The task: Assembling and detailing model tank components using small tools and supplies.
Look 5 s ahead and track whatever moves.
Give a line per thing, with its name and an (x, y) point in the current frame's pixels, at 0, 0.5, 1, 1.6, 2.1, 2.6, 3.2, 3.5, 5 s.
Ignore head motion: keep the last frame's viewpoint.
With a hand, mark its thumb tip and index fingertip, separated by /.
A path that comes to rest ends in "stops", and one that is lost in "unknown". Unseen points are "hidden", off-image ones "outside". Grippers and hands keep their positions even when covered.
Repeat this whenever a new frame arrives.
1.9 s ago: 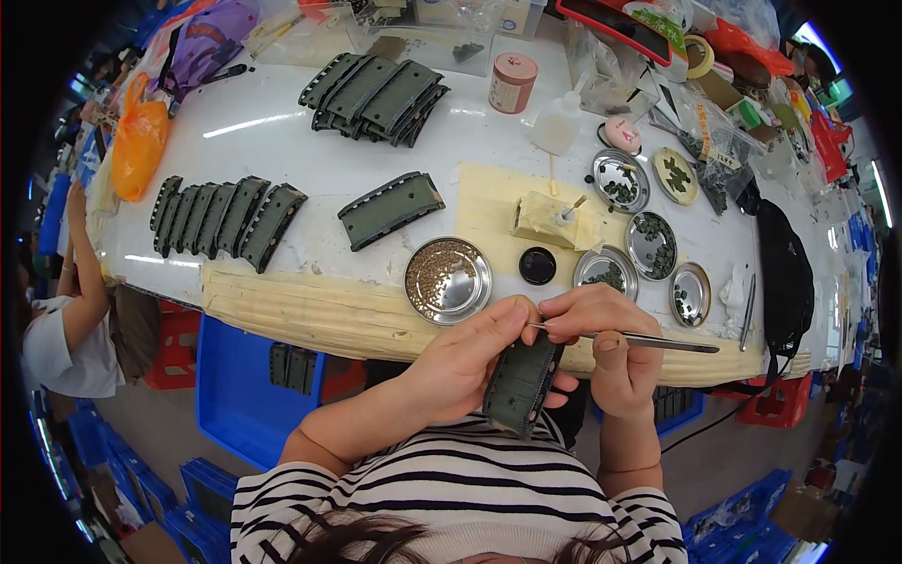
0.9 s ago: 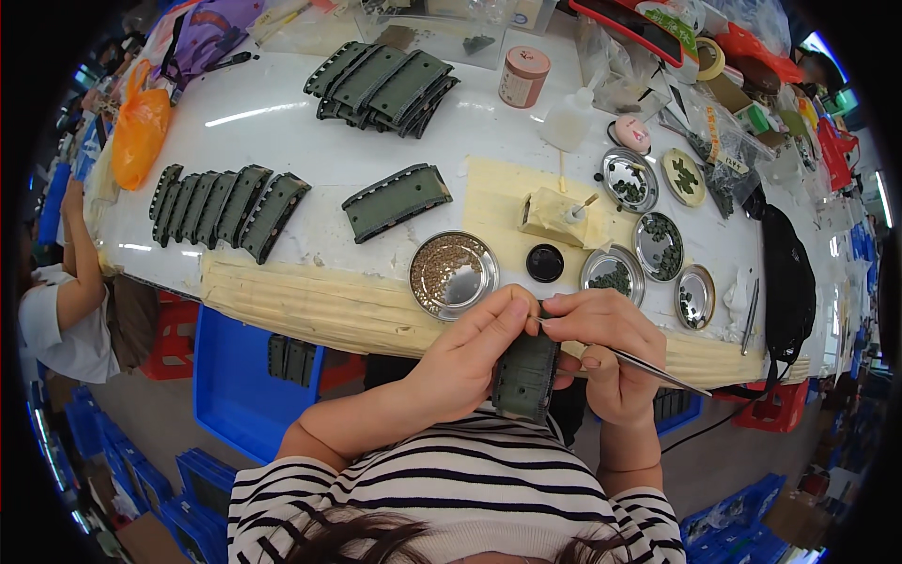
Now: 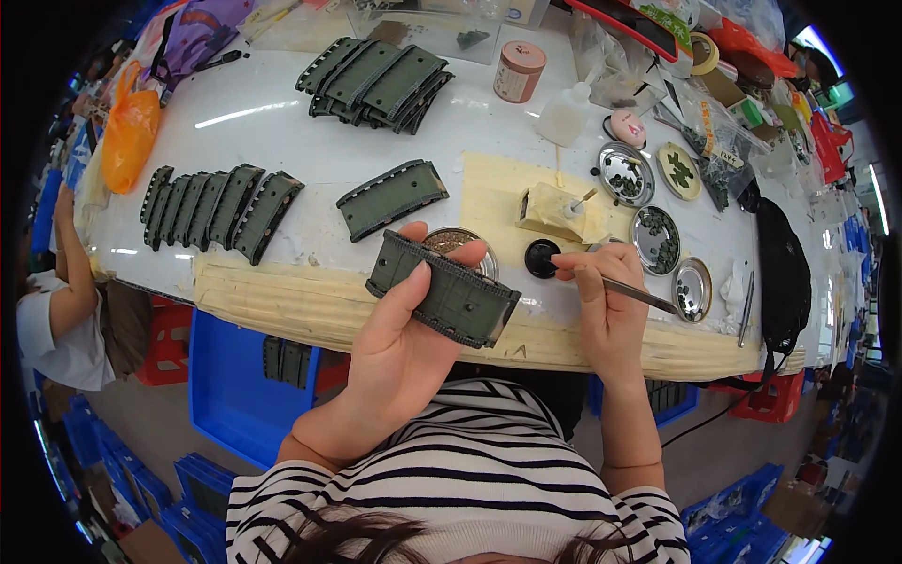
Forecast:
green model tank hull: (443, 289) (448, 284) (455, 291) (452, 291) (457, 294) (455, 298) (461, 298) stops
metal tweezers: (615, 285) (622, 290) (628, 334) (623, 333) (619, 349) (612, 356) (595, 401) (592, 408) (584, 413)
left hand: (412, 271)/(422, 225) (435, 279)/(439, 231) (443, 285)/(452, 237) (439, 287)/(452, 238) (444, 287)/(450, 244) (443, 293)/(447, 242) (448, 308)/(451, 232) (448, 309)/(454, 230) (455, 310)/(467, 241)
right hand: (576, 266)/(565, 262) (587, 269)/(570, 263) (590, 321)/(553, 309) (575, 320)/(548, 310) (568, 330)/(544, 313) (575, 339)/(544, 323) (549, 382)/(546, 347) (546, 381)/(544, 351) (537, 388)/(540, 355)

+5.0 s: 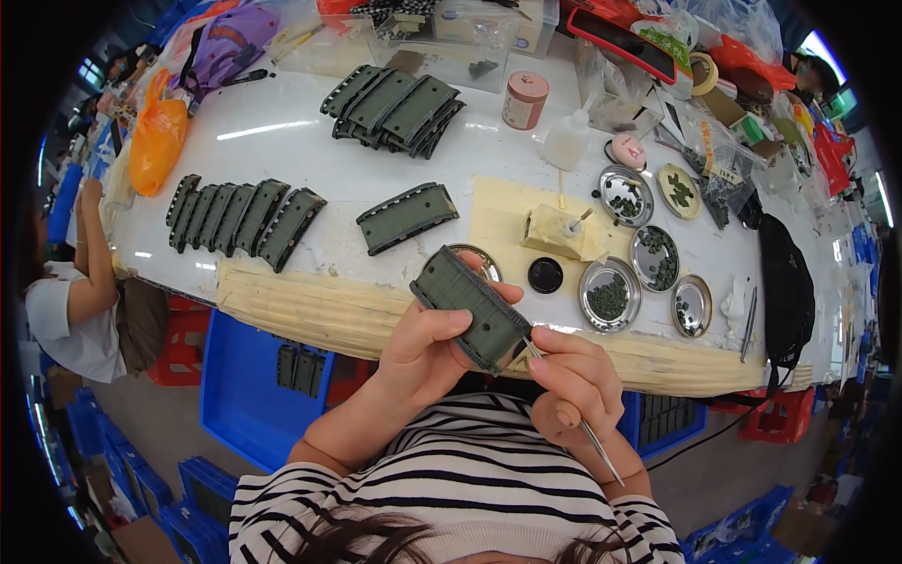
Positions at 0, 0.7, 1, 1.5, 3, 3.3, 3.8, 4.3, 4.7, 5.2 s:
green model tank hull: (471, 309) (471, 310) (491, 285) (496, 285) (489, 280) (488, 283) (457, 277) (446, 281) (404, 259) (380, 273)
metal tweezers: (578, 415) (590, 404) (590, 410) (586, 406) (572, 407) (571, 408) (596, 448) (572, 435) (589, 344) (514, 310)
left hand: (461, 317)/(474, 257) (456, 307)/(475, 246) (419, 241)/(498, 231) (431, 247)/(510, 250) (425, 237)/(498, 231) (423, 240)/(494, 232) (421, 252)/(475, 184) (421, 269)/(469, 181) (394, 259)/(411, 198) (376, 260)/(386, 227)
right hand: (535, 392)/(537, 359) (551, 399)/(550, 359) (528, 403)/(549, 352) (518, 380)/(537, 331) (507, 394)/(521, 347) (505, 392)/(519, 342) (523, 432)/(540, 387) (505, 425)/(515, 391) (535, 335)/(528, 315) (471, 314)/(474, 300)

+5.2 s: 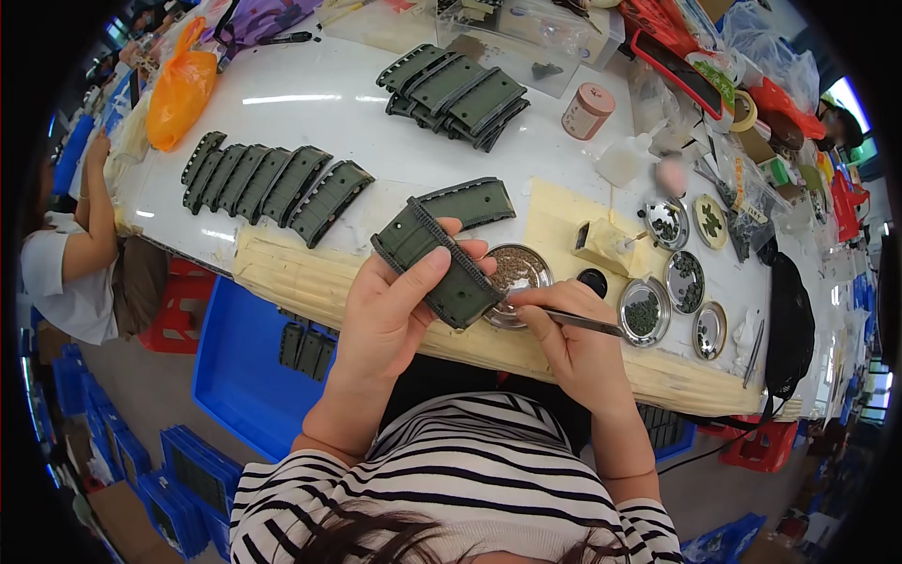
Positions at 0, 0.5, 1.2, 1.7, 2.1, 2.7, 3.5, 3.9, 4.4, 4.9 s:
green model tank hull: (435, 264) (470, 297) (543, 342) (548, 306) (549, 307) (550, 306) (509, 286) (505, 284) (503, 281) (512, 282)
metal tweezers: (564, 317) (632, 321) (633, 326) (636, 353) (637, 354) (636, 352) (663, 326) (646, 318) (661, 329) (641, 375)
left hand: (436, 250)/(445, 216) (465, 269)/(484, 276) (526, 276)/(545, 313) (535, 288)/(553, 302) (535, 289)/(557, 304) (537, 286)/(558, 301) (520, 295)/(495, 215) (508, 281)/(508, 235) (505, 271)/(510, 233) (514, 270)/(519, 241)
right hand: (520, 316)/(524, 302) (596, 312)/(566, 297) (596, 321)/(572, 303) (596, 333)/(579, 309) (596, 333)/(581, 308) (596, 333)/(581, 306) (638, 301)/(624, 294) (617, 295)/(612, 288) (635, 305)/(624, 294) (599, 359)/(580, 341)

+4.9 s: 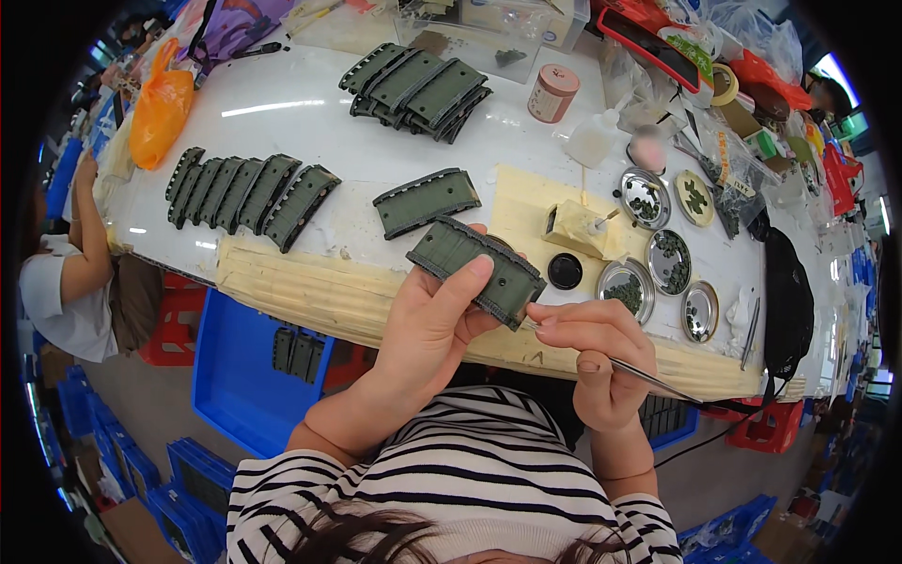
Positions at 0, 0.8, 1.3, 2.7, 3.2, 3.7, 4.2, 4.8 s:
green model tank hull: (476, 272) (476, 271) (489, 276) (522, 282) (507, 278) stops
metal tweezers: (615, 362) (611, 361) (613, 390) (636, 424) (606, 421) (600, 416) stops
left hand: (475, 260)/(483, 230) (478, 257)/(487, 234) (474, 251)/(494, 235) (452, 224)/(532, 266) (496, 257)/(489, 201) (502, 261)/(482, 201) stops
right hand: (567, 347)/(546, 329) (554, 346)/(539, 324) (550, 376)/(548, 338) (582, 460)/(586, 379) (549, 434)/(561, 361) (544, 421)/(556, 358) (544, 419)/(551, 363) (545, 404)/(554, 361)

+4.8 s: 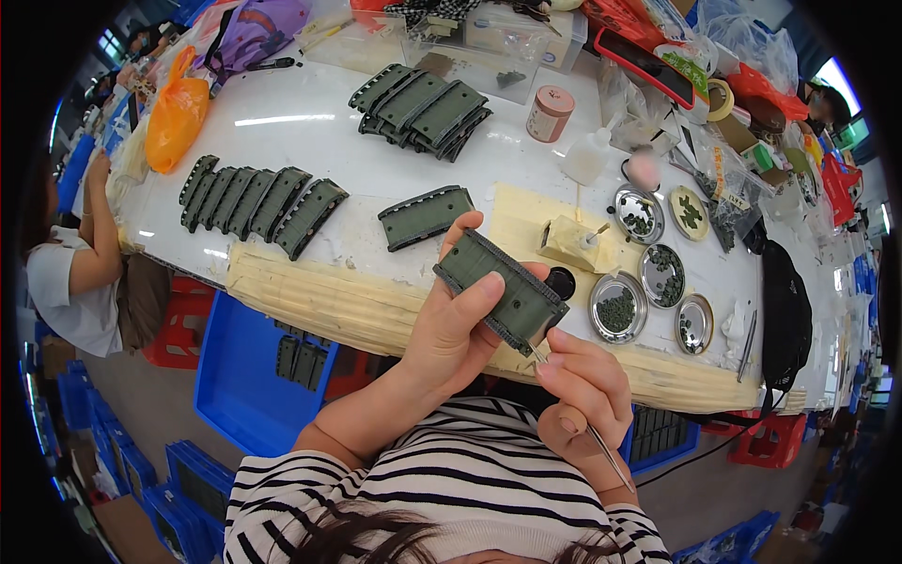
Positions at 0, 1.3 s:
green model tank hull: (500, 290) (520, 292)
metal tweezers: (585, 422) (602, 429)
left hand: (494, 272)/(480, 215) (450, 238)/(535, 275)
right hand: (535, 407)/(543, 365) (543, 456)/(562, 377)

